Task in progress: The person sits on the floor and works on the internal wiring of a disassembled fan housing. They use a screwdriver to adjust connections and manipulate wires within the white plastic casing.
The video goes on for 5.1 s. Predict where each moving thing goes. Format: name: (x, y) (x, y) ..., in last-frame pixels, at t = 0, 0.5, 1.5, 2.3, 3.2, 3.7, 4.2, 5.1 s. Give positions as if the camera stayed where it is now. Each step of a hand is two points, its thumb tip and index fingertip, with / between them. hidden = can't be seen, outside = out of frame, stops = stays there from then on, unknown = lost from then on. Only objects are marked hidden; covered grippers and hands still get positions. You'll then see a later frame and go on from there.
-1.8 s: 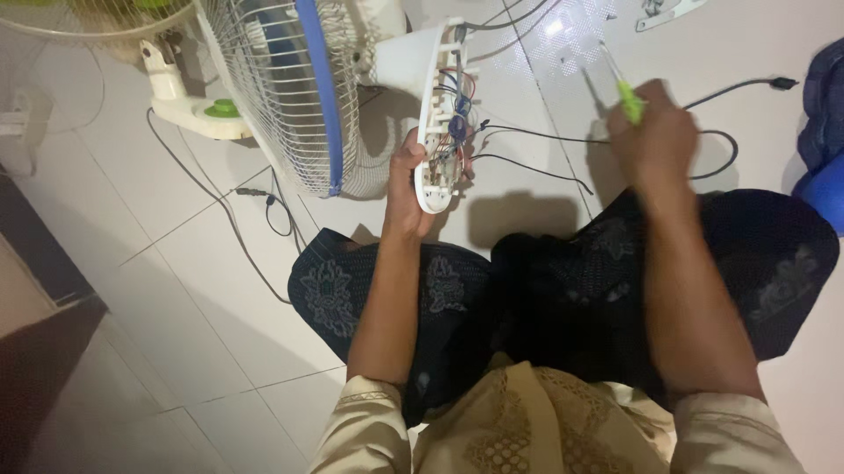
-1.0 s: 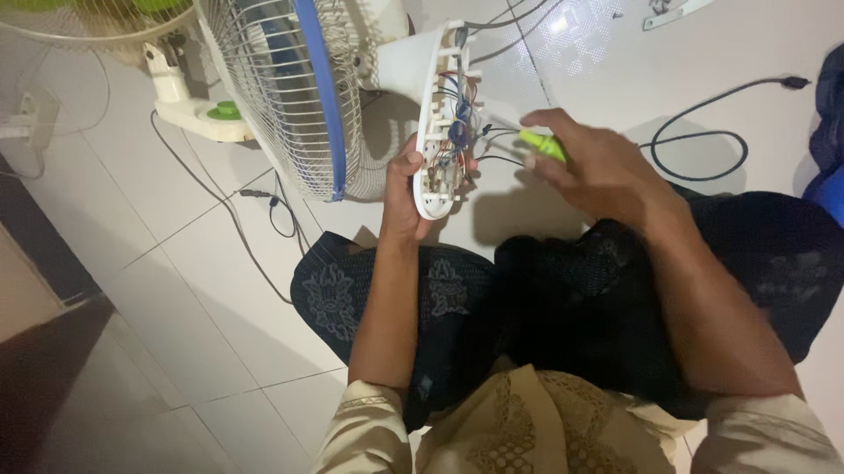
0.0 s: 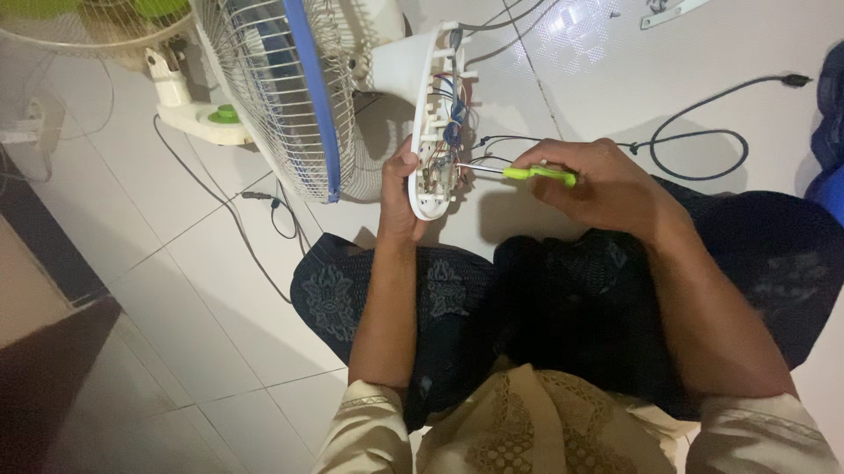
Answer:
green-handled screwdriver: (520, 172) (517, 171) (506, 168) (506, 159) (510, 144) (515, 150) (516, 159) (544, 109)
left hand: (409, 155)/(444, 125) (411, 157)/(442, 128) (406, 154)/(434, 128) (400, 154)/(428, 132) (439, 196)/(403, 125) (444, 179)/(408, 130) stops
right hand: (532, 187)/(514, 168) (535, 176)/(515, 169) (533, 181)/(521, 163) (542, 163)/(511, 162) (534, 163)/(510, 137) (530, 167)/(506, 139) (485, 169)/(485, 155) (534, 123)/(538, 126)

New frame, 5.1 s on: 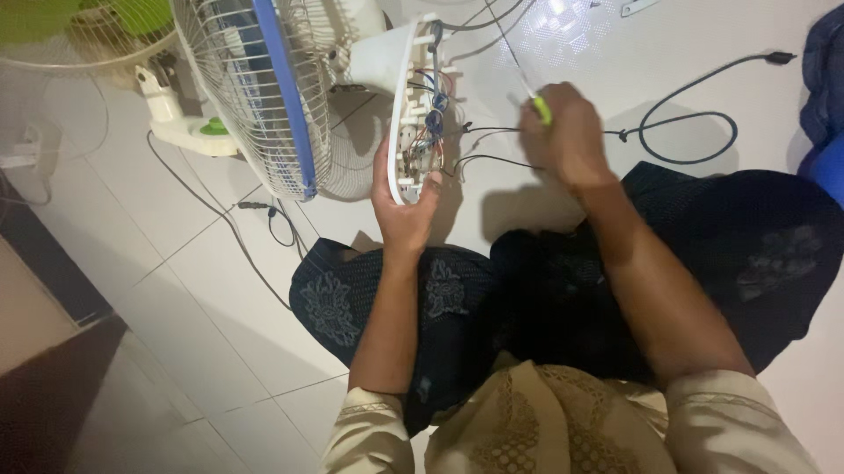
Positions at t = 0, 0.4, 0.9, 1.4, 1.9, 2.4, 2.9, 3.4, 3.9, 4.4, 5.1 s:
green-handled screwdriver: (538, 104) (568, 99) (606, 120) stops
left hand: (437, 172)/(397, 129) (441, 174)/(398, 130) (441, 173)/(400, 128) (424, 176)/(398, 130) (419, 185)/(397, 131) (414, 187)/(394, 137) (416, 180)/(395, 132) (413, 173)/(387, 127) (415, 169)/(388, 119) (414, 181)/(388, 128) (410, 180)/(389, 130)
right hand: (529, 119)/(534, 122) (558, 105)/(566, 117) (520, 124)/(519, 117) (443, 183)/(441, 142) (441, 186)/(435, 151) (449, 185)/(443, 151) (467, 170)/(461, 140) (513, 138)/(502, 122) (553, 159)/(548, 152) (533, 120)/(531, 107) (483, 162)/(476, 147)

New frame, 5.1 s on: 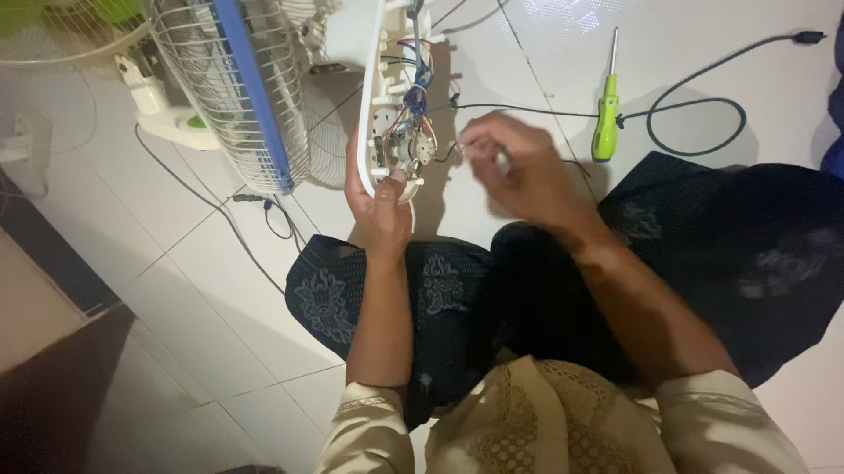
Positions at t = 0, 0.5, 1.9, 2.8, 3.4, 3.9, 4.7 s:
left hand: (396, 175)/(373, 120) (399, 178)/(369, 125) (402, 180)/(368, 126) (399, 175)/(376, 131) (403, 178)/(376, 127) (404, 176)/(379, 124) (380, 167)/(379, 135)
right hand: (475, 153)/(466, 137) (442, 159)/(435, 139) (457, 157)/(453, 144) (465, 181)/(464, 172) (470, 176)/(481, 173) (436, 165)/(441, 137) (464, 145)/(457, 124)

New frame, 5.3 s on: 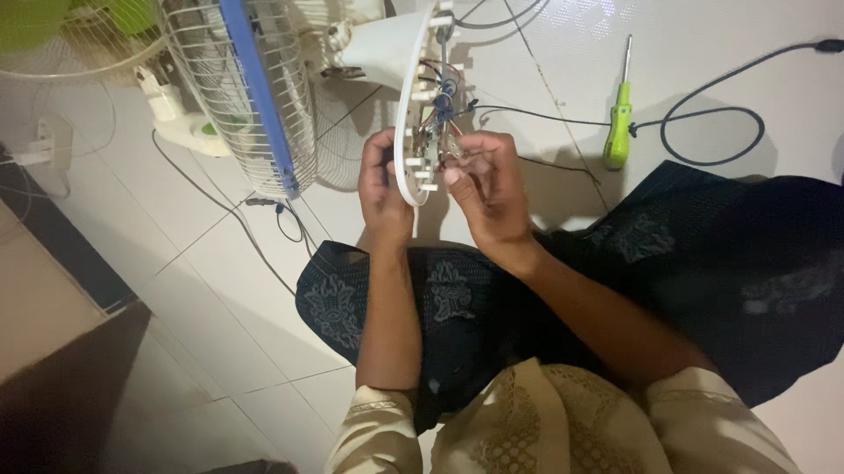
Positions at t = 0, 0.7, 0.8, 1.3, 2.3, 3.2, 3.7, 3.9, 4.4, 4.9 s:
left hand: (399, 158)/(403, 135) (398, 162)/(408, 137) (396, 165)/(408, 137) (417, 167)/(407, 139) (410, 165)/(402, 138) (416, 166)/(411, 142) (419, 167)/(411, 139) (418, 165)/(417, 143) (417, 162)/(420, 141) (428, 158)/(428, 136)
right hand: (448, 173)/(461, 141) (451, 171)/(459, 143) (452, 169)/(460, 143) (470, 162)/(473, 138) (451, 197)/(450, 185) (426, 211)/(435, 154) (433, 209)/(436, 159) (442, 204)/(443, 163) (444, 202)/(447, 162) (445, 202)/(450, 159)

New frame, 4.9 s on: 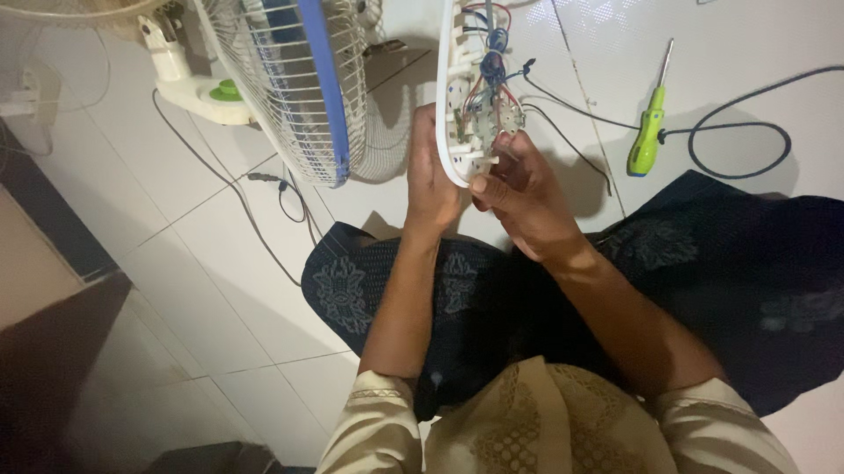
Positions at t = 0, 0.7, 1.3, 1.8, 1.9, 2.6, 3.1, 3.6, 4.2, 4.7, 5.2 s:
white fan with blue-rimmed grille and open base housing: (429, 34) (417, 29) (412, 23) (401, 20) (400, 17) (407, 18) (409, 20) (414, 27) (415, 21) (406, 23) (415, 20)
left hand: (458, 135)/(457, 113) (474, 163)/(431, 111) (448, 144)/(432, 110) (459, 170)/(399, 118) (462, 172)/(402, 118) (456, 167)/(404, 117) (443, 162)/(409, 128) (438, 161)/(394, 121) (468, 162)/(422, 121) (423, 148)/(411, 121) (442, 144)/(426, 108)
right hand: (475, 182)/(479, 139) (467, 183)/(473, 124) (465, 181)/(472, 124) (459, 184)/(468, 124) (459, 183)/(467, 123) (461, 182)/(470, 121) (463, 181)/(470, 123) (465, 182)/(469, 122) (465, 185)/(468, 136) (461, 186)/(469, 128) (463, 186)/(474, 121)

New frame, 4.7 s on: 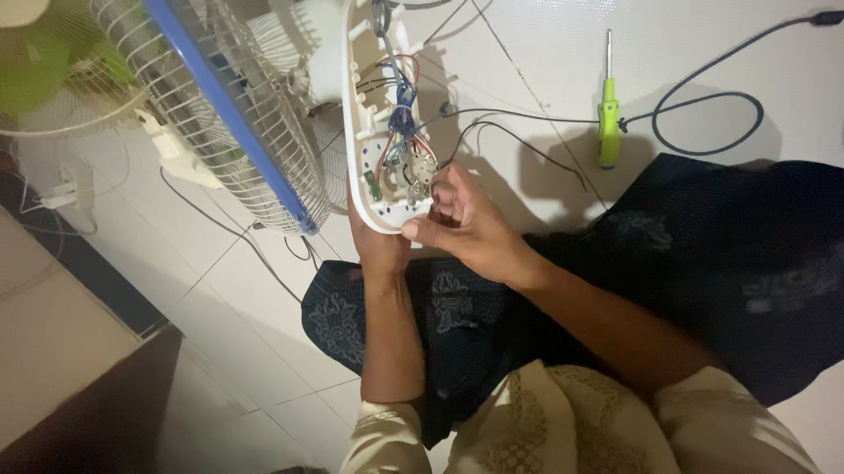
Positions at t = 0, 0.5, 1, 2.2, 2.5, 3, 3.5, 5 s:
white fan with blue-rimmed grille and open base housing: (338, 84) (341, 83) (336, 84) (352, 86) (351, 86) (354, 90) (417, 101) (386, 90)
left hand: (384, 188)/(372, 161) (394, 186)/(378, 152) (402, 195)/(379, 158) (404, 201)/(375, 165) (404, 198)/(376, 172) (411, 197)/(390, 161) (462, 185)/(465, 147) (435, 163)/(434, 127)
right hand: (409, 228)/(414, 167) (410, 229)/(418, 160) (418, 226)/(423, 171) (412, 228)/(417, 165) (410, 232)/(419, 164) (424, 230)/(431, 165) (488, 213)/(470, 183) (467, 190)/(472, 151)

